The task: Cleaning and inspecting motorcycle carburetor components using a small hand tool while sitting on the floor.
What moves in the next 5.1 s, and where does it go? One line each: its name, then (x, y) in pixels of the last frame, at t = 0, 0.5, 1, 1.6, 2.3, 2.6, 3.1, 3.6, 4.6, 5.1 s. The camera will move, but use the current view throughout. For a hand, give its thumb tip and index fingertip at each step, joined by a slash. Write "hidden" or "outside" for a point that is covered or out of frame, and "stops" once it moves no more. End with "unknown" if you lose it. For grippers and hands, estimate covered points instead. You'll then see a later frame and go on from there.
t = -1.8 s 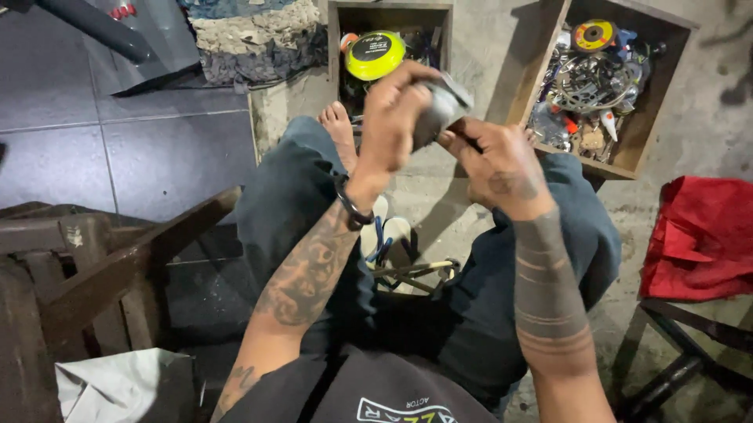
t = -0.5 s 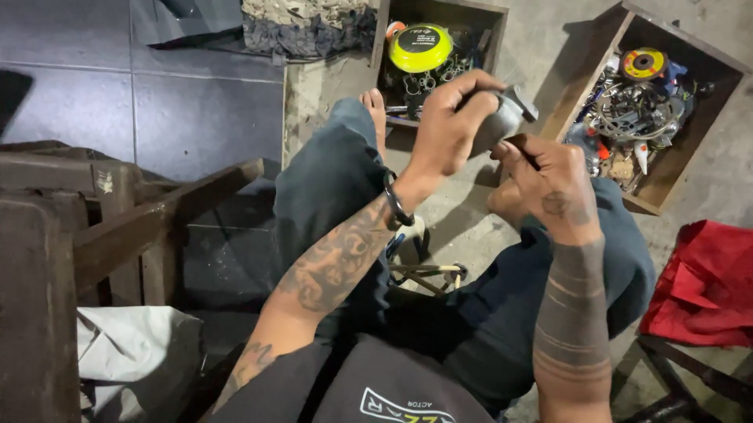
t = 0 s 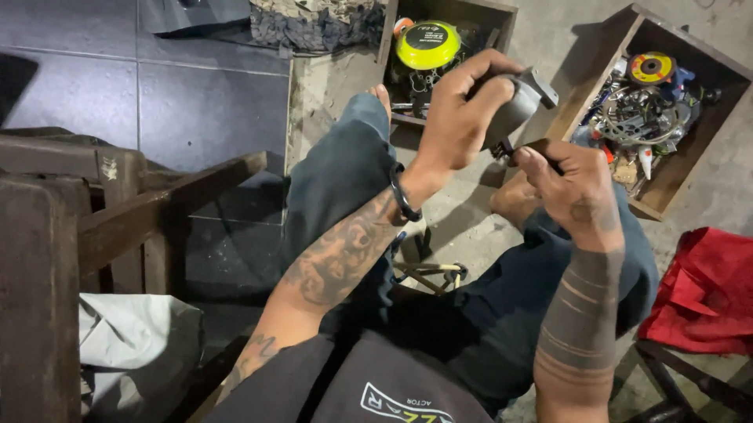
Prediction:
gray metal motorcycle part: (515, 106) (521, 123) (523, 116) (511, 118) (509, 113) (509, 114) (514, 123) (513, 114) (498, 111) (498, 112)
blue toothbrush: (539, 157) (540, 154) (540, 154) (534, 161) (534, 166) (533, 165) (532, 160) (539, 164) (523, 169) (528, 165)
left hand: (508, 93)/(524, 81) (515, 107)/(527, 95) (515, 101)/(527, 90) (503, 97)/(515, 89) (496, 94)/(513, 89) (496, 97)/(512, 89) (503, 104)/(518, 97) (502, 96)/(518, 92) (484, 88)/(502, 83) (489, 93)/(509, 87)
right hand: (521, 156)/(520, 164) (521, 155)/(520, 159) (523, 156)/(521, 159) (515, 159)/(511, 158) (514, 162)/(514, 162) (514, 159)/(516, 169) (515, 157)/(513, 160) (518, 162)/(519, 165) (504, 167)/(508, 177) (506, 158)/(507, 171)

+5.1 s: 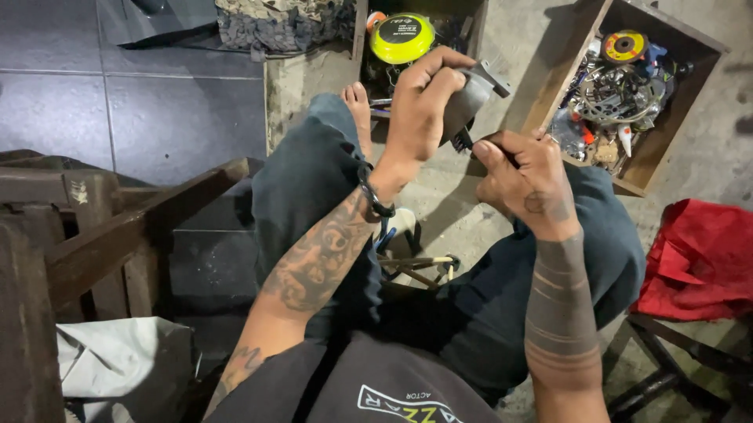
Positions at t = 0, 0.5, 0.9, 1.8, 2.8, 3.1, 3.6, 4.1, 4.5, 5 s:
gray metal motorcycle part: (468, 101) (486, 116) (488, 118) (487, 124) (487, 121) (487, 122) (490, 115) stops
left hand: (456, 82)/(477, 75) (473, 94)/(489, 88) (476, 99)/(491, 95) (478, 104)/(493, 98) (480, 102)/(493, 97) (479, 102)/(492, 99) (480, 103)/(492, 93) (477, 99)/(492, 92) (488, 102)/(501, 94) (481, 99)/(493, 90)
right hand: (480, 147)/(482, 160) (488, 142)/(494, 160) (491, 149)/(492, 157) (491, 151)/(494, 156) (493, 153)/(492, 154) (492, 150)/(493, 160) (494, 154)/(492, 158) (494, 157)/(494, 159) (496, 155)/(498, 162) (496, 165)/(504, 176)

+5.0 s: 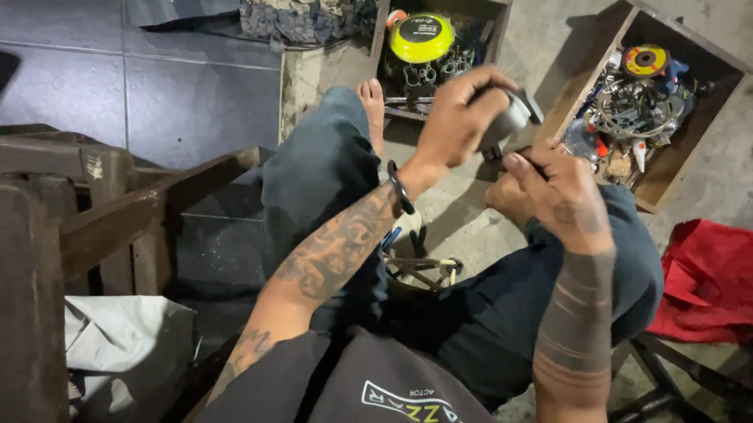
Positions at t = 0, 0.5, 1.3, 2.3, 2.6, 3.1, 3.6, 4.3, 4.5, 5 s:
gray metal motorcycle part: (508, 118) (470, 104) (463, 125) (395, 129) (423, 120) (457, 133) (478, 139) (459, 126) (463, 121) (462, 121)
blue toothbrush: (532, 163) (520, 150) (537, 134) (549, 130) (540, 136) (528, 143) (550, 132) (507, 156) stops
left hand: (502, 101)/(515, 93) (450, 77)/(471, 88) (452, 89)/(460, 96) (376, 94)/(389, 88) (412, 89)/(426, 85) (448, 100)/(459, 101) (474, 106)/(482, 117) (446, 94)/(457, 107) (449, 89)/(461, 102) (446, 85)/(452, 101)
right hand: (513, 168)/(520, 179) (511, 153)/(512, 147) (510, 136)/(523, 133) (525, 125)/(531, 125) (515, 130)/(521, 133) (506, 138)/(514, 139) (529, 127)/(534, 129) (479, 136)/(489, 133) stops

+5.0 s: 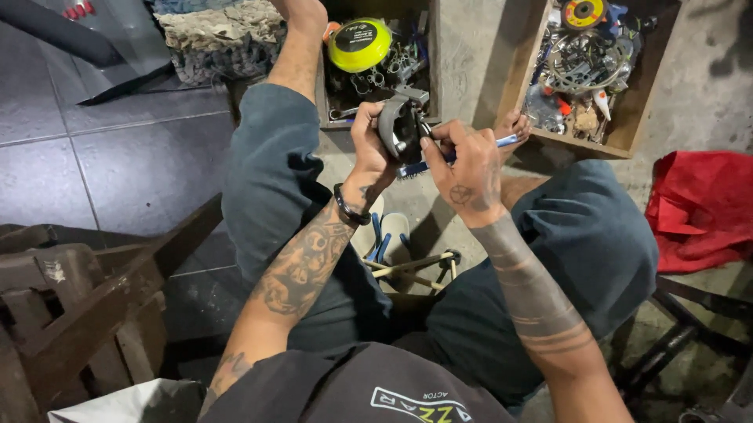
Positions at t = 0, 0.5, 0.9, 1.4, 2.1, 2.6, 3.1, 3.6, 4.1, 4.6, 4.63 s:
gray metal motorcycle part: (402, 127) (402, 125) (400, 125) (401, 128) (411, 134) (382, 139) (384, 132) (377, 151) (364, 148) (389, 131) (392, 129)
blue toothbrush: (453, 156) (459, 148) (451, 155) (452, 150) (479, 116) (465, 112) (458, 137) (484, 136) (474, 132) (458, 131) (459, 126)
left hand: (377, 95)/(388, 109) (378, 96)/(388, 109) (377, 96)/(389, 109) (380, 99)/(395, 111) (391, 103)/(403, 117) (365, 100)/(375, 117) (361, 102)/(368, 113) (357, 113)/(366, 130) (330, 115)/(337, 124) (356, 107)/(330, 92) (356, 109)/(308, 88)
right hand: (423, 139)/(432, 136) (432, 134)/(438, 131) (420, 146)/(431, 143) (421, 150)/(433, 145) (456, 115)/(466, 107) (437, 121)/(448, 115) (436, 148)/(444, 138) (448, 142)/(455, 139) (448, 144)/(449, 136) (436, 134)/(435, 128) (436, 134)/(435, 127)

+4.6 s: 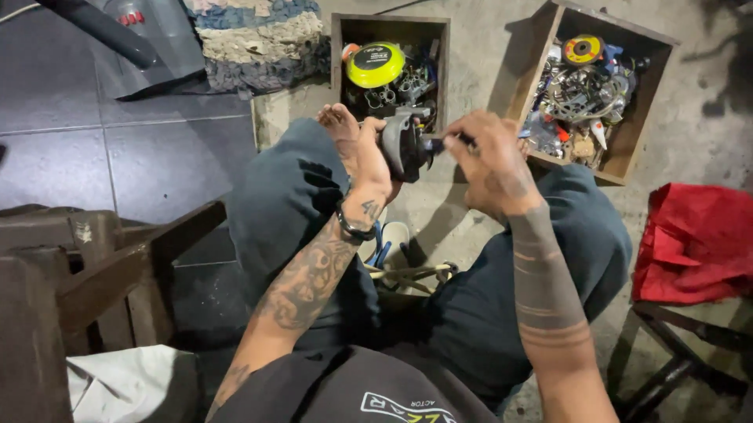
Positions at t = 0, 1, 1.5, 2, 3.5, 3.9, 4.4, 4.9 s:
gray metal motorcycle part: (406, 145) (412, 140) (410, 139) (411, 139) (396, 132) (395, 132) (392, 130) (389, 132)
blue toothbrush: (466, 140) (464, 132) (461, 135) (461, 134) (461, 131) (450, 140) (453, 138) (446, 144)
left hand: (375, 124)/(333, 105) (393, 114)/(405, 115) (393, 114)/(404, 115) (388, 114)/(396, 113) (362, 108)/(367, 106) (360, 111)/(367, 114) (359, 112)/(365, 112) (358, 115)/(360, 114)
right hand: (445, 146)/(445, 140) (443, 130)/(450, 130) (435, 138)/(442, 133) (440, 135)/(444, 133) (440, 127)/(441, 129) (424, 137)/(428, 136) (429, 132)/(431, 133) (423, 132)/(428, 129)

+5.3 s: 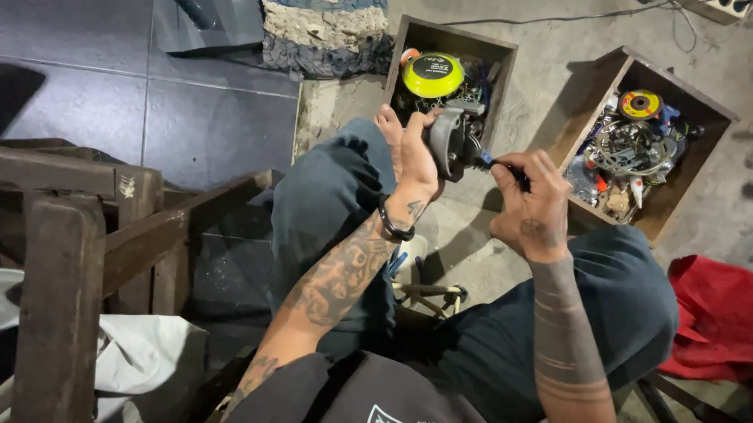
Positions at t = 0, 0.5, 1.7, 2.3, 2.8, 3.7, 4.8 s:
gray metal motorcycle part: (449, 141) (455, 149) (450, 143) (450, 142) (456, 154) (449, 155) (431, 143)
blue toothbrush: (516, 174) (515, 168) (514, 167) (514, 168) (515, 168) (525, 160) (506, 182)
left hand: (426, 118)/(438, 109) (437, 120)/(450, 113) (430, 117)/(427, 118) (433, 117)/(430, 120) (445, 123)/(457, 123) (435, 126)/(443, 132) (400, 118)/(444, 118)
right hand: (494, 164)/(495, 160) (494, 160)/(494, 158) (489, 159)/(491, 161) (487, 162)/(491, 160) (487, 162)/(491, 160) (496, 157)/(503, 153) (489, 172)/(483, 173)

